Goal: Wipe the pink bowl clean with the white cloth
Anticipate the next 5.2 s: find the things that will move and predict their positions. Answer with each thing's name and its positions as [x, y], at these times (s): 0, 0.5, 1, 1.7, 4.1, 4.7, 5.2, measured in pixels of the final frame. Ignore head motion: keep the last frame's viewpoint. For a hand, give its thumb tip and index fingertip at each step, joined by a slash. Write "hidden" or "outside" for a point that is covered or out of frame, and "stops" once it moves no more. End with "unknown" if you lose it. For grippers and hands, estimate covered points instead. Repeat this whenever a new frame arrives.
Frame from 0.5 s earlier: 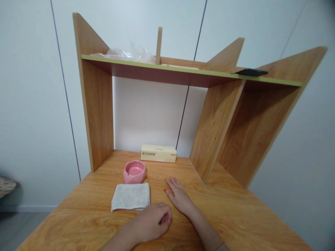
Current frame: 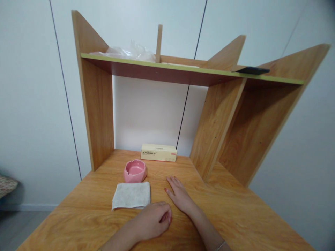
pink bowl: [135, 172] [135, 172] [135, 172] [135, 172] hidden [150, 180] [156, 183]
white cloth: [131, 196] [131, 196] [131, 196] [131, 196] [178, 178] [176, 186] [179, 189]
left hand: [166, 221]/[170, 224] [166, 220]/[169, 223] [166, 221]/[170, 223] [159, 195]/[160, 200] unknown
right hand: [166, 189]/[167, 179] [166, 189]/[167, 179] [166, 189]/[167, 179] [145, 202]/[142, 191] [176, 172]/[179, 180] [163, 182]/[161, 178] [164, 184]/[172, 172]

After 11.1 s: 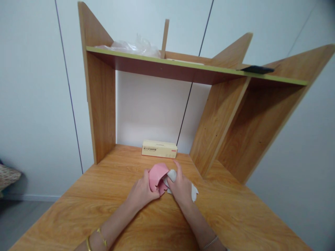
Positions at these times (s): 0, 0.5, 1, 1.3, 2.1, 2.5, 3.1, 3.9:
pink bowl: [159, 178] [160, 178] [161, 178] [160, 171] [159, 180] [160, 181] [156, 178] [161, 180]
left hand: [159, 189]/[152, 175] [163, 188]/[153, 178] [158, 181]/[151, 169] [160, 183]/[153, 170] [154, 189]/[152, 178] [154, 190]/[154, 177] [155, 186]/[153, 174] [161, 185]/[156, 168]
right hand: [169, 176]/[175, 162] [170, 176]/[177, 162] [170, 176]/[176, 162] [167, 175]/[169, 165] [168, 176]/[175, 161] [168, 177]/[174, 160] [167, 176]/[176, 161] [169, 176]/[176, 162]

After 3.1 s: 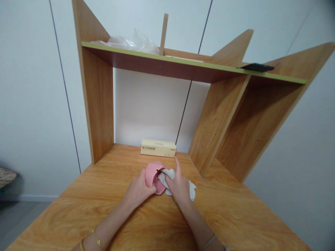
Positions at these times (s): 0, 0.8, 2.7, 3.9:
pink bowl: [155, 178] [160, 180] [143, 169] hidden
white cloth: [177, 183] [185, 186] [161, 204] [161, 204]
left hand: [155, 186]/[152, 174] [160, 185]/[155, 168] [139, 167]/[140, 175] [157, 180]/[157, 185]
right hand: [167, 175]/[176, 160] [168, 176]/[176, 162] [165, 168]/[166, 170] unknown

